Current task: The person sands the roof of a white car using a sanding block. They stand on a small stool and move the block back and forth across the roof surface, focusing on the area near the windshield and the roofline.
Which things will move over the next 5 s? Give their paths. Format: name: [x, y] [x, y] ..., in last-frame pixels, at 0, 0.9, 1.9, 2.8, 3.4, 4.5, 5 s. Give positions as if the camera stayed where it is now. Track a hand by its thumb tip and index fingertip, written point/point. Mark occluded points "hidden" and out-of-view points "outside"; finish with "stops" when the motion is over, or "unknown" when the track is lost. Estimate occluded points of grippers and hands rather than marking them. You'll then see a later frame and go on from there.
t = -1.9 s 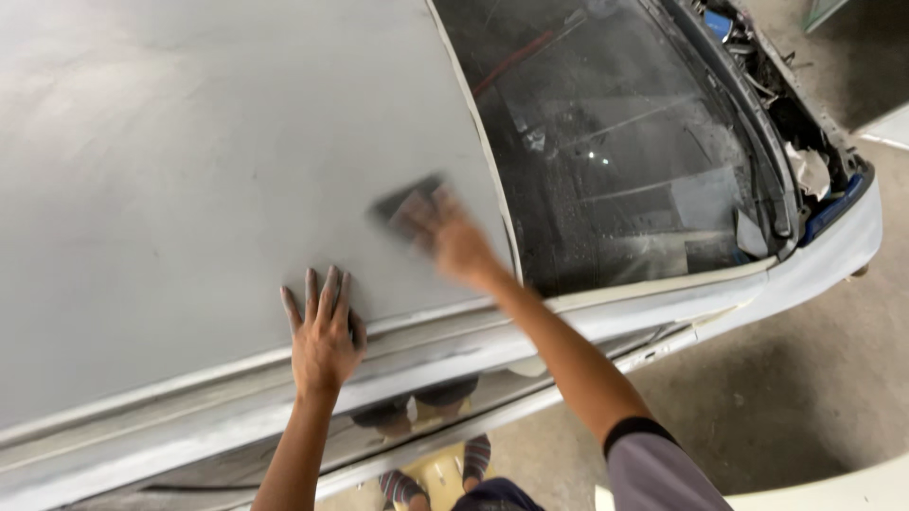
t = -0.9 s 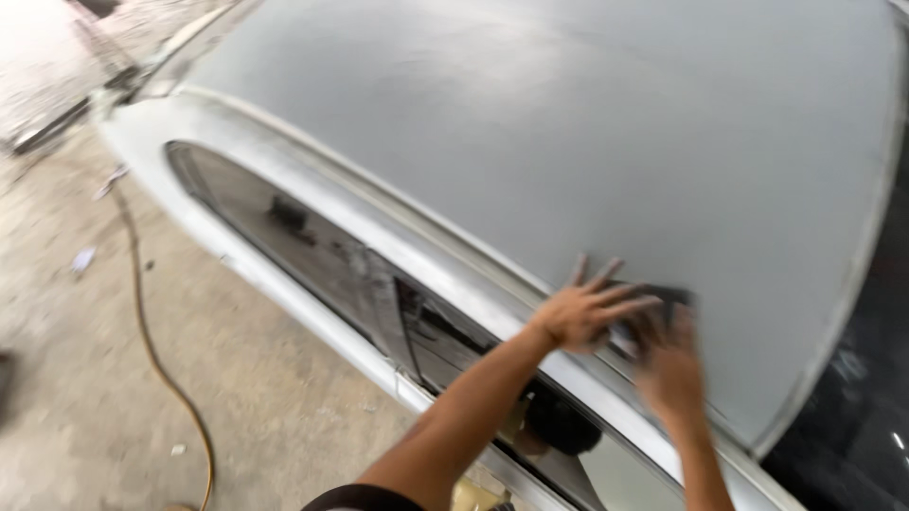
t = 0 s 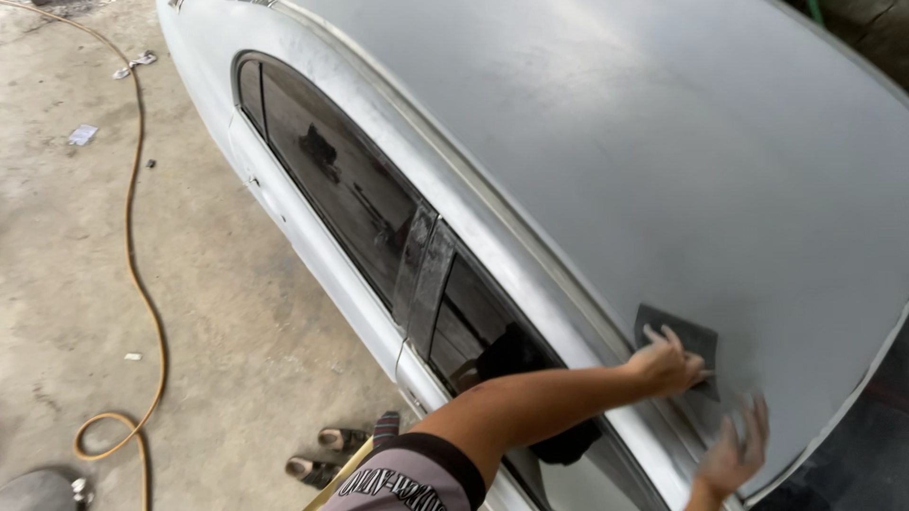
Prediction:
dark gray square sanding pad: [676, 351] [535, 211] [549, 227] [501, 193] [445, 128] [483, 149] [493, 151]
left hand: [683, 384]/[707, 365] [529, 242]/[563, 233] [512, 240]/[542, 233] [468, 201]/[491, 209] [446, 165]/[470, 158] [483, 179]/[502, 171] [492, 185]/[516, 186]
right hand: [712, 403]/[735, 387] [727, 431]/[733, 422] [718, 420]/[730, 410] [613, 299]/[628, 275] stops

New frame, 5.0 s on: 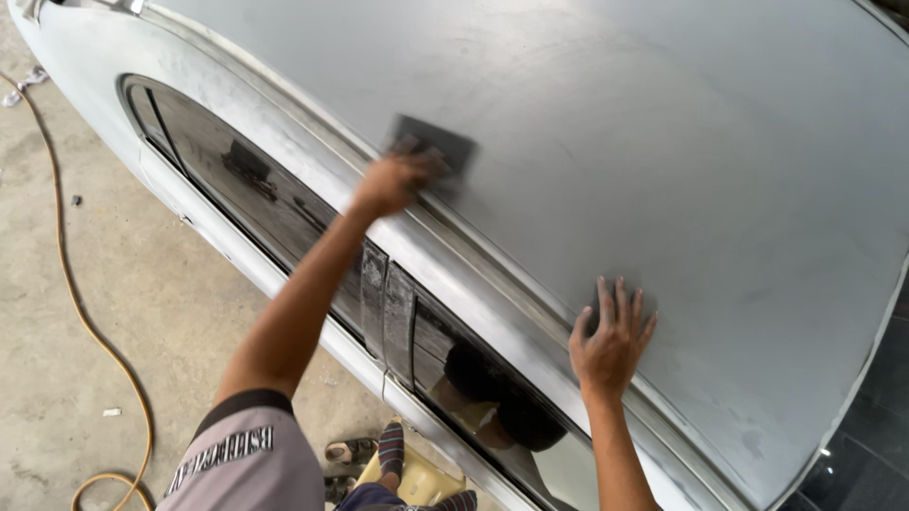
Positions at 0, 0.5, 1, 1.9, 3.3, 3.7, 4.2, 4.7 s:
dark gray square sanding pad: [429, 158] [514, 221] [572, 256] [623, 287] [585, 272] [585, 278] [582, 284] [656, 300]
left hand: [435, 197]/[463, 192] [488, 250]/[515, 242] [538, 258]/[563, 253] [561, 253]/[562, 212] [539, 254]/[548, 224] [542, 256]/[547, 226] stops
right hand: [590, 310]/[604, 279] [591, 309]/[603, 279] [598, 306]/[630, 276] [587, 295]/[603, 266] [595, 288]/[600, 258] [592, 293]/[593, 257] [584, 297]/[587, 267] [635, 312]/[653, 280]

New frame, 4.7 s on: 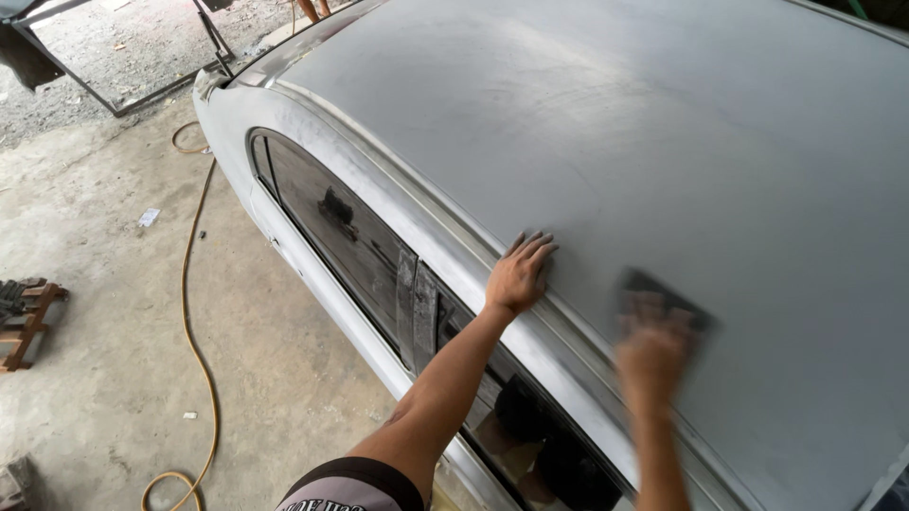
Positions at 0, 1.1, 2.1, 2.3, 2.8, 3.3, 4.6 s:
dark gray square sanding pad: [662, 315] [772, 361] [654, 313] [754, 339] [781, 336] [774, 343] [733, 310]
right hand: [639, 325]/[660, 297] [719, 338]/[749, 325] [631, 328]/[640, 301] [694, 329]/[717, 308] [720, 312]/[750, 296] [717, 319]/[736, 312] [697, 303]/[718, 283]

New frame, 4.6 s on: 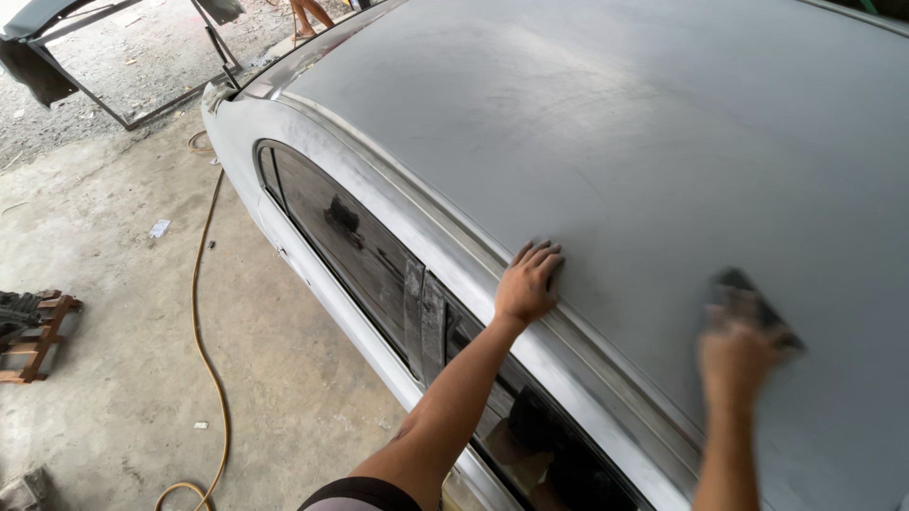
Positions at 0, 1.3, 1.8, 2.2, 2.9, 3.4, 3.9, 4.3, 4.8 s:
dark gray square sanding pad: [750, 317] [818, 403] [745, 402] [729, 386] [810, 419] [873, 423] [885, 385] [867, 362] outside
left hand: [550, 280]/[559, 256] [564, 273]/[575, 256] [563, 274]/[574, 257] [562, 278]/[575, 260] [604, 310]/[627, 286] [610, 306]/[634, 287] stops
right hand: [712, 310]/[734, 289] [739, 439]/[807, 392] [688, 415]/[731, 381] [687, 386]/[713, 358] [738, 386]/[770, 363] [802, 391]/[834, 371] [812, 358]/[842, 338] [803, 344]/[825, 321] [846, 347]/[875, 329]

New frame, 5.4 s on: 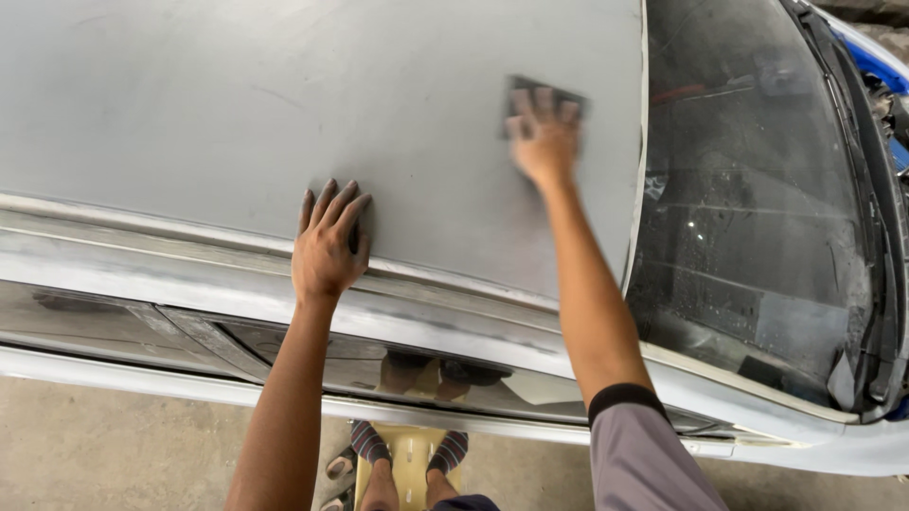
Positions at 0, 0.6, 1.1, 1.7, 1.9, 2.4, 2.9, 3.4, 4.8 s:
dark gray square sanding pad: [544, 115] [431, 163] [425, 151] [500, 87] [400, 149] [369, 188] [370, 201] [340, 194] [417, 170]
left hand: [357, 227]/[364, 195] [358, 229]/[364, 195] [355, 230]/[360, 194] [346, 218]/[334, 169] [351, 218]/[338, 168] [363, 221]/[351, 173] [441, 222]/[425, 180] [384, 231]/[373, 179] [406, 187]/[419, 145]
right hand: [508, 128]/[517, 98] [441, 173]/[435, 141] [422, 159]/[417, 126] [440, 111]/[446, 82] [388, 178]/[376, 139] [377, 212]/[366, 175] [462, 213]/[468, 185] [471, 222]/[479, 195] [476, 233]/[481, 206]

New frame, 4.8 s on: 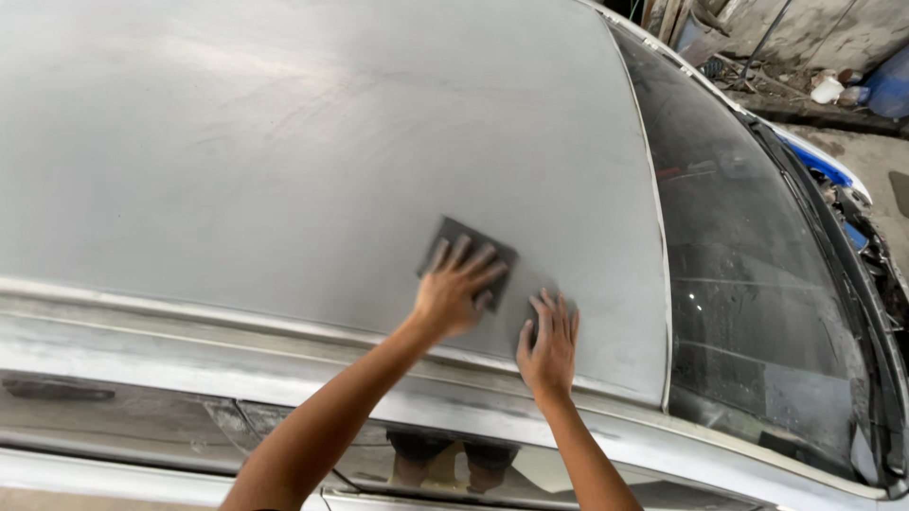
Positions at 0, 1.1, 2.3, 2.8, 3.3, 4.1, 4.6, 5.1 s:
dark gray square sanding pad: [467, 264] [356, 162] [451, 195] [414, 278] [443, 304] [322, 251] [380, 231] [462, 220]
left hand: [457, 279]/[469, 243] [397, 169]/[385, 142] [472, 226]/[474, 191] [407, 285]/[410, 248] [455, 329]/[461, 281] [365, 242]/[350, 209] [419, 230]/[402, 196] [499, 246]/[500, 210]
right hand: [530, 323]/[535, 299] [532, 323]/[547, 292] [532, 324]/[547, 292] [529, 318]/[546, 288] [535, 308]/[552, 282] [558, 338]/[563, 308] [572, 342]/[584, 313] [584, 341]/[597, 315]

